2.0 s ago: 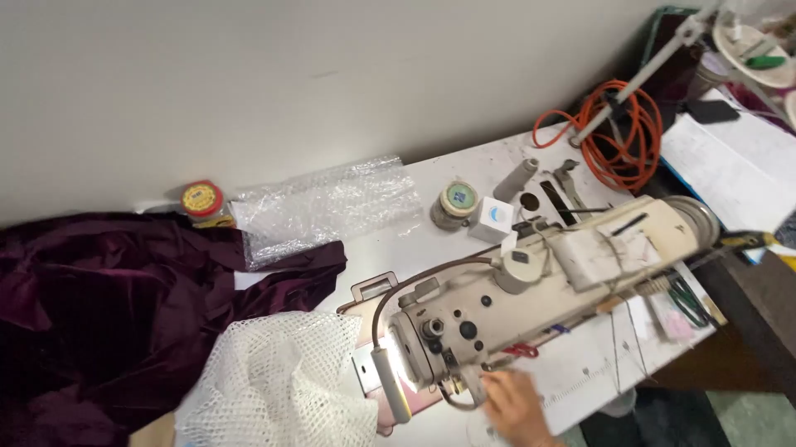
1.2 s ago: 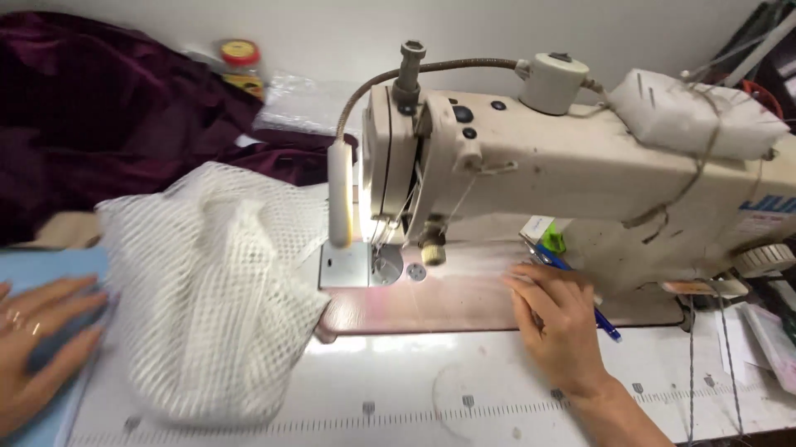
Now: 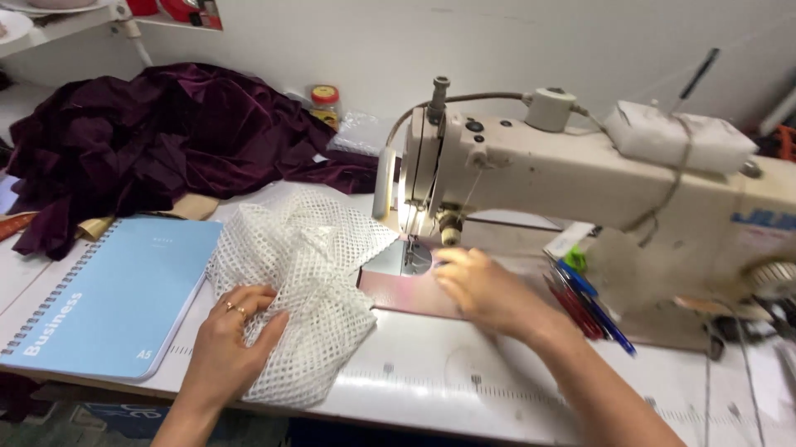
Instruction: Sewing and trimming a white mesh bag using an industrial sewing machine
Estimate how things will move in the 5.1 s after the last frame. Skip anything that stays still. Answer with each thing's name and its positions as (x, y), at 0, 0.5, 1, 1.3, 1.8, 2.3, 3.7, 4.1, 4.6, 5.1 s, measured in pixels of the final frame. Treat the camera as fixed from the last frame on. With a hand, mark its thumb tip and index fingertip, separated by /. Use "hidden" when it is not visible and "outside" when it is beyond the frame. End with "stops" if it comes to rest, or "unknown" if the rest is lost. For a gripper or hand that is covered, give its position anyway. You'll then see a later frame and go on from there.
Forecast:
white mesh zipper bag: (302, 283) (302, 283) (302, 283) (302, 283) (297, 279) (271, 290) (223, 289) (217, 290) (212, 286) (211, 286)
left hand: (284, 316)/(280, 310) (284, 317)/(279, 308) (285, 315)/(276, 302) (286, 314)/(276, 301) (279, 313)/(278, 305) (140, 339)/(124, 305) (103, 214)/(103, 177) (220, 304)/(225, 279) (148, 251)/(161, 225) (289, 274)/(300, 261)
right hand: (445, 279)/(432, 282) (429, 272)/(411, 264) (422, 266)/(421, 262) (433, 266)/(413, 268) (484, 281)/(478, 273) (481, 326)/(468, 312) (400, 325)/(399, 335) (384, 341)/(383, 315) (387, 322)/(379, 302) (386, 312)/(378, 305)

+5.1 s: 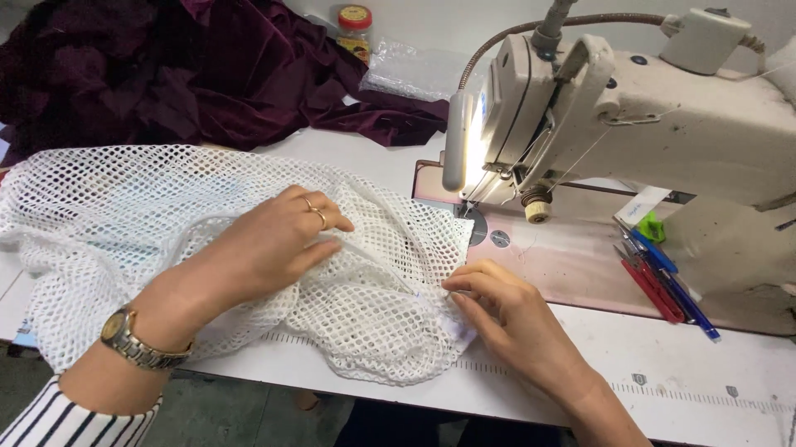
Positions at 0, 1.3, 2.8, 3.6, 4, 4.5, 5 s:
white mesh zipper bag: (243, 258) (225, 256) (163, 146) (204, 250) (228, 252) (229, 260) (223, 262)
left hand: (335, 250)/(345, 232) (281, 203)/(276, 187) (194, 100)/(182, 85) (390, 318)/(372, 335) (368, 224)/(336, 262) (378, 222)/(414, 198) (351, 235)/(346, 226)
right hand: (454, 299)/(442, 289) (323, 320)/(307, 286) (306, 167)/(274, 149) (412, 278)/(411, 287) (411, 284)/(416, 282) (418, 290)/(391, 280) (422, 297)/(393, 273)

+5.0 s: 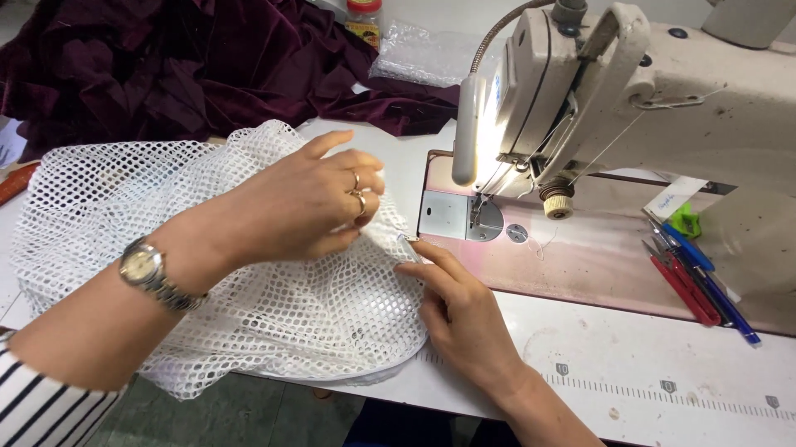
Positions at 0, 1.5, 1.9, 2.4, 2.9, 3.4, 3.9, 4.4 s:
white mesh zipper bag: (224, 261) (232, 270) (216, 285) (214, 289) (222, 283) (222, 278) (227, 275) (229, 273)
left hand: (355, 231)/(350, 222) (368, 244)/(393, 246) (336, 289)/(356, 287) (349, 292)/(381, 281) (370, 272)/(389, 286) (382, 293)/(397, 287) (411, 324)/(389, 304) (401, 256)/(398, 253)
right hand: (430, 297)/(399, 271) (400, 298)/(396, 281) (408, 311)/(406, 304) (403, 315)/(391, 304) (418, 315)/(403, 293) (405, 308)/(413, 299) (410, 284)/(421, 281) (413, 280)/(411, 281)

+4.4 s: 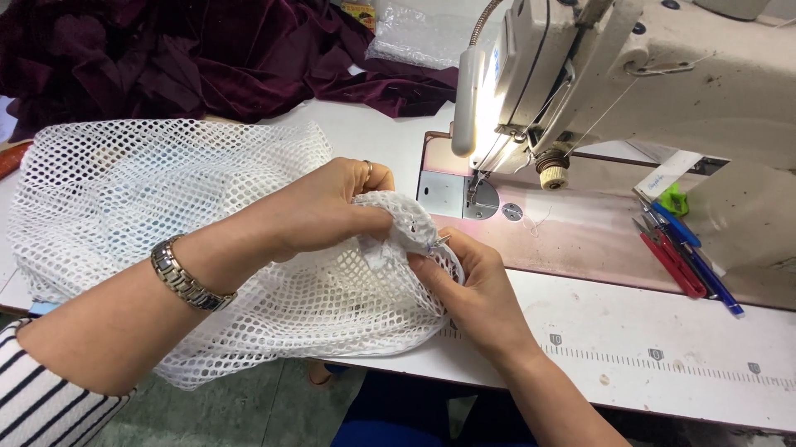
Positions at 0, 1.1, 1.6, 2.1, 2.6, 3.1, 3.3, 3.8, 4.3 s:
white mesh zipper bag: (224, 246) (224, 249) (227, 245) (241, 239) (255, 231) (306, 193) (318, 176) (331, 178) (328, 184)
left hand: (395, 230)/(392, 228) (402, 243)/(399, 235) (409, 261)/(402, 249) (418, 255)/(416, 233) (449, 226)/(420, 222) (445, 177)/(439, 177) (449, 173)/(443, 176) (453, 137)/(452, 149) (459, 237)/(468, 211)
right hand: (407, 254)/(405, 256) (394, 268)/(395, 256) (433, 276)/(442, 241) (447, 280)/(454, 253) (454, 285)/(435, 258) (476, 238)/(463, 222) (479, 230)/(468, 215) (487, 232)/(483, 206) (470, 240)/(480, 208)

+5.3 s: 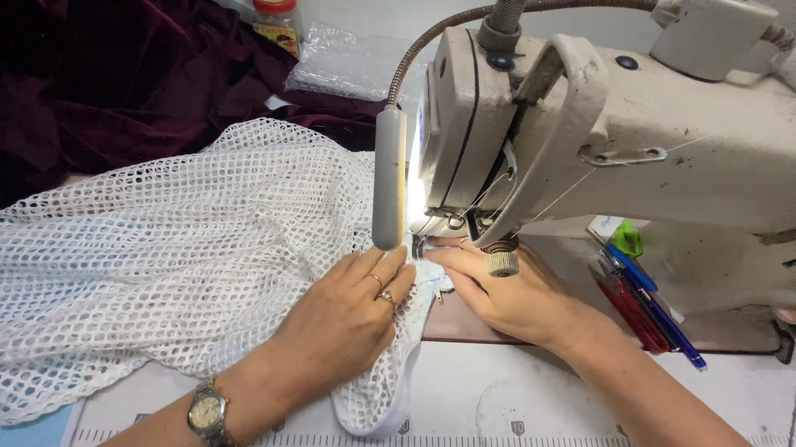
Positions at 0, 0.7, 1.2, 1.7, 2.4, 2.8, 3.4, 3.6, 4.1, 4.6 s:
white mesh zipper bag: (230, 261) (241, 232) (238, 234) (239, 234) (243, 234) (244, 233) (245, 234) (244, 233) (238, 236) (238, 236)
left hand: (387, 312)/(413, 266) (382, 291)/(408, 277) (389, 298)/(395, 296) (392, 306)/(402, 288) (396, 320)/(397, 298) (393, 320)/(397, 299) (390, 317)/(393, 303) (383, 313)/(390, 300) (373, 302)/(392, 291) (378, 303)/(398, 288)
right hand: (450, 266)/(428, 256) (435, 303)/(445, 280) (428, 300)/(430, 274) (430, 298)/(421, 272) (431, 306)/(423, 284) (432, 307)/(424, 287) (431, 306)/(423, 284) (426, 304)/(419, 281) (426, 296)/(419, 273) (429, 293)/(421, 274)

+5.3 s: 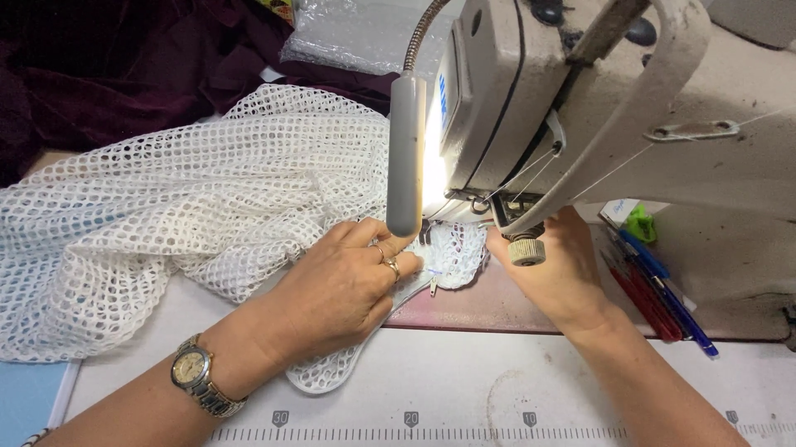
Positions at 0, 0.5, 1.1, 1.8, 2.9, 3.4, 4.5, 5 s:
white mesh zipper bag: (236, 217) (237, 217) (239, 216) (243, 219) (245, 224) (247, 223) (249, 226) (376, 229)
left hand: (389, 293)/(404, 278) (387, 292)/(406, 279) (387, 292)/(404, 278) (388, 291)/(406, 277) (423, 365)/(399, 346) (414, 296)/(428, 272) (411, 301)/(427, 273) (361, 261)/(387, 246)
right hand: (500, 224)/(510, 234) (600, 199)/(616, 235) (475, 266)/(439, 253) (477, 264)/(440, 254) (459, 290)/(431, 283) (466, 283)/(439, 273) (483, 293)/(460, 273) outside

